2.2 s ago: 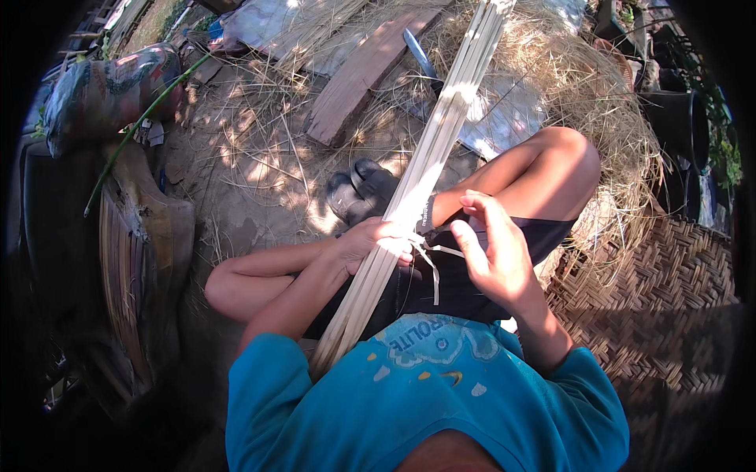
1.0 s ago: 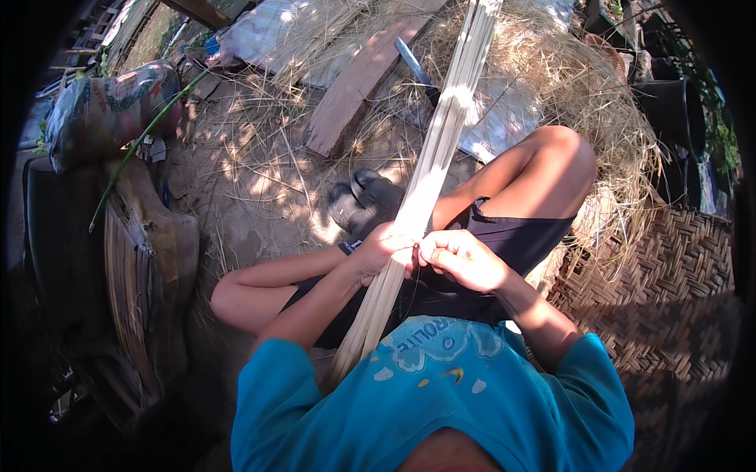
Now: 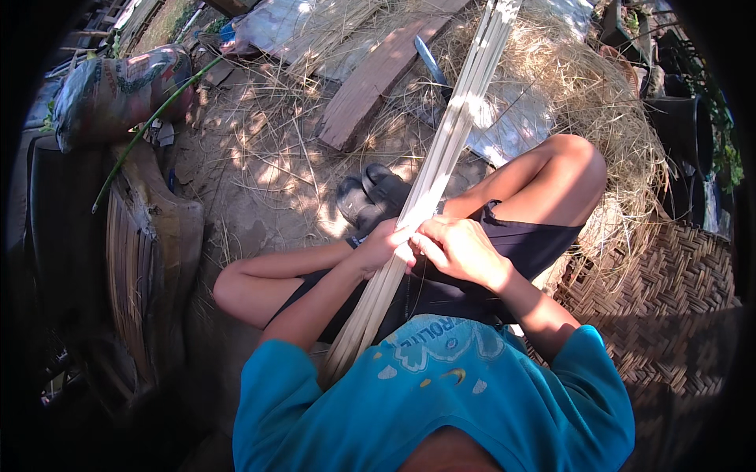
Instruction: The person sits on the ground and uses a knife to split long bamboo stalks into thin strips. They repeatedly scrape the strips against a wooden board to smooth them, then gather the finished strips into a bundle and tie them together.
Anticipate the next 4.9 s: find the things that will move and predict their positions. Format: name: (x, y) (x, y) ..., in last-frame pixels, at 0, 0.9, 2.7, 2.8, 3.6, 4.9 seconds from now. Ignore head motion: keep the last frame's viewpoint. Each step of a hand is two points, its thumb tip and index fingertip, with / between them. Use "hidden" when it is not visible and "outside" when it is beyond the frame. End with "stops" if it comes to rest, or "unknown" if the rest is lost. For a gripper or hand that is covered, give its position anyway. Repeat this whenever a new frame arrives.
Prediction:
bundle of long pale bamboo strips: (433, 179) (433, 181) (418, 164) (413, 159) (211, 131) (189, 112)
thin bamboo tie strip: (410, 229) (412, 231) (392, 226) (386, 226) (164, 210) (144, 161)
left hand: (415, 225)/(422, 239) (404, 247)/(408, 228) (393, 266)/(379, 238) (388, 268)/(374, 238) (170, 269)/(144, 256) (199, 124)/(182, 101)
right hand: (421, 243)/(423, 248) (428, 228)/(426, 224) (438, 119)/(464, 103) (444, 110)/(463, 103) (223, 23)/(215, 38) (450, 113)/(465, 94)

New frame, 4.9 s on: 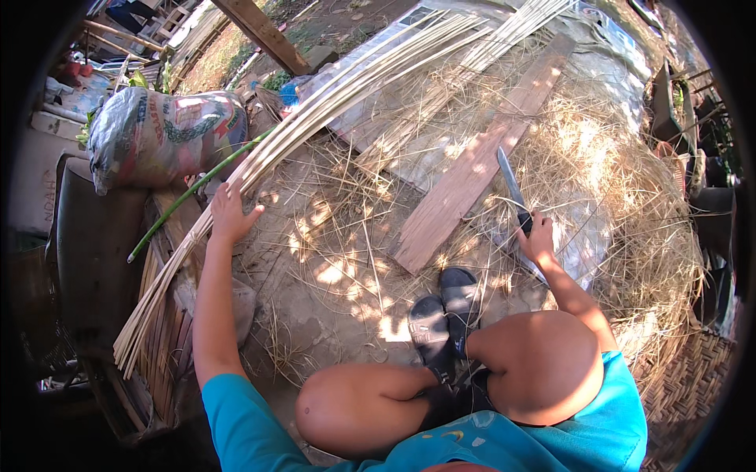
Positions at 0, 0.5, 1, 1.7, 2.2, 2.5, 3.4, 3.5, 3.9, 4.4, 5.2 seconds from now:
long knife with dark handle: (517, 201) (512, 199) (511, 195) (514, 196) (554, 233) (571, 310) (546, 300) stops
bundle of flat bamboo strips: (455, 80) (455, 80) (444, 85) (449, 50) (470, 127) (492, 122) (463, 156) (463, 156) (464, 152) (464, 152) (472, 147)
thin bamboo tie strip: hidden hidden hidden (435, 55) (450, 125) (471, 128) (460, 163) (460, 163) (459, 162) (458, 166) (476, 153)
left hand: (258, 209)/(239, 179) (372, 187)/(363, 157) (376, 176)/(352, 151) (341, 168)/(319, 146) (335, 282)/(303, 251) (364, 290)/(326, 266) (273, 257)/(249, 228) (286, 262)/(260, 216) (387, 294)/(368, 255) (384, 292)/(368, 254) (395, 296)/(376, 257)
right hand: (518, 230)/(534, 211) (518, 231)/(532, 217) (513, 230)/(528, 215) (514, 228)/(528, 215) (539, 250)/(544, 246) (558, 304)/(567, 296) (507, 223)/(507, 210) (491, 198)/(491, 183) (456, 182)/(459, 166) (457, 181)/(468, 175) (491, 159)/(499, 159)

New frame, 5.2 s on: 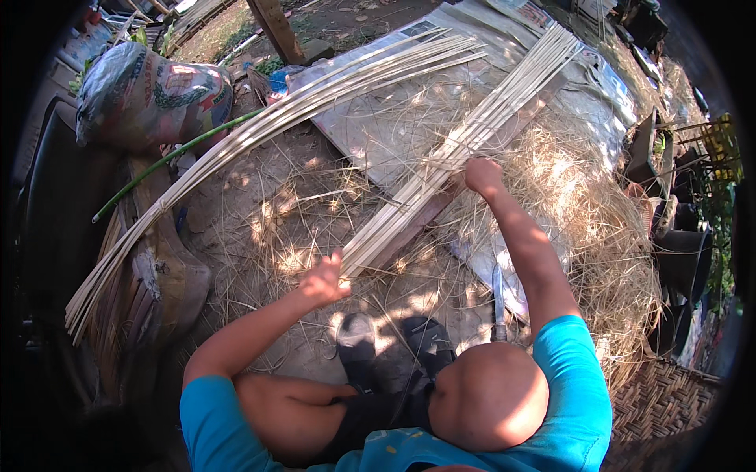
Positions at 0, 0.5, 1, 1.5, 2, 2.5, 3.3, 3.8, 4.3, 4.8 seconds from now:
long knife with dark handle: (499, 304) (499, 304) (499, 304) (499, 304) (501, 307) (460, 259) (418, 258) (314, 293) (426, 212) (419, 208)
bundle of flat bamboo strips: (446, 159) (438, 153) (372, 154) stops
thin bamboo tie strip: (449, 166) (454, 169) (378, 212) (211, 352) hidden hidden hidden hidden hidden hidden
single long bamboo strip: hidden hidden hidden hidden hidden hidden (355, 59) (461, 81) (464, 178) (464, 168)
left hand: (349, 292)/(336, 252) (333, 273)/(320, 231) (313, 229)/(289, 162) (279, 332)/(281, 333) (275, 383)/(274, 386) (301, 182)/(300, 180) (340, 93)/(324, 92) (458, 95)/(446, 100) (459, 183)/(456, 185) (464, 174)/(457, 179)
right hand: (462, 174)/(470, 175) (466, 184)/(472, 191) (422, 224)/(436, 239) (454, 276)/(461, 263) (488, 401)/(474, 389) (462, 274)/(451, 261) (413, 281)/(413, 277) (358, 322)/(356, 324) (434, 254)/(434, 248) (413, 286)/(413, 270)

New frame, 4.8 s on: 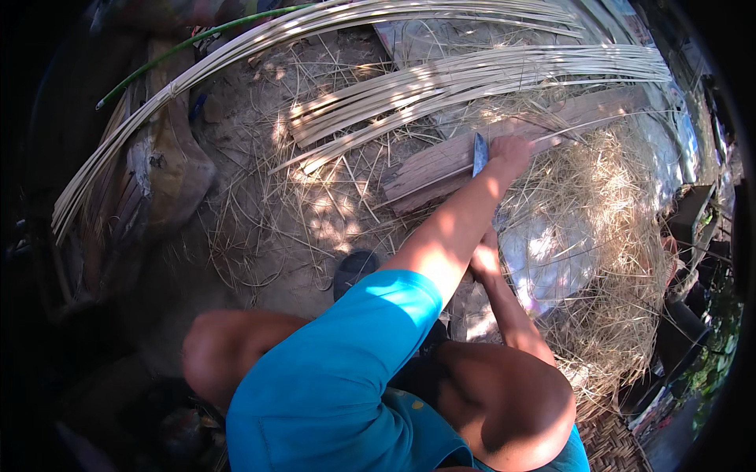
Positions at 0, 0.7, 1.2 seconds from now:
long knife with dark handle: (480, 165) (435, 185) (411, 200)
right hand: (440, 245)/(445, 226) (426, 267)/(420, 252) (431, 261)/(431, 244)

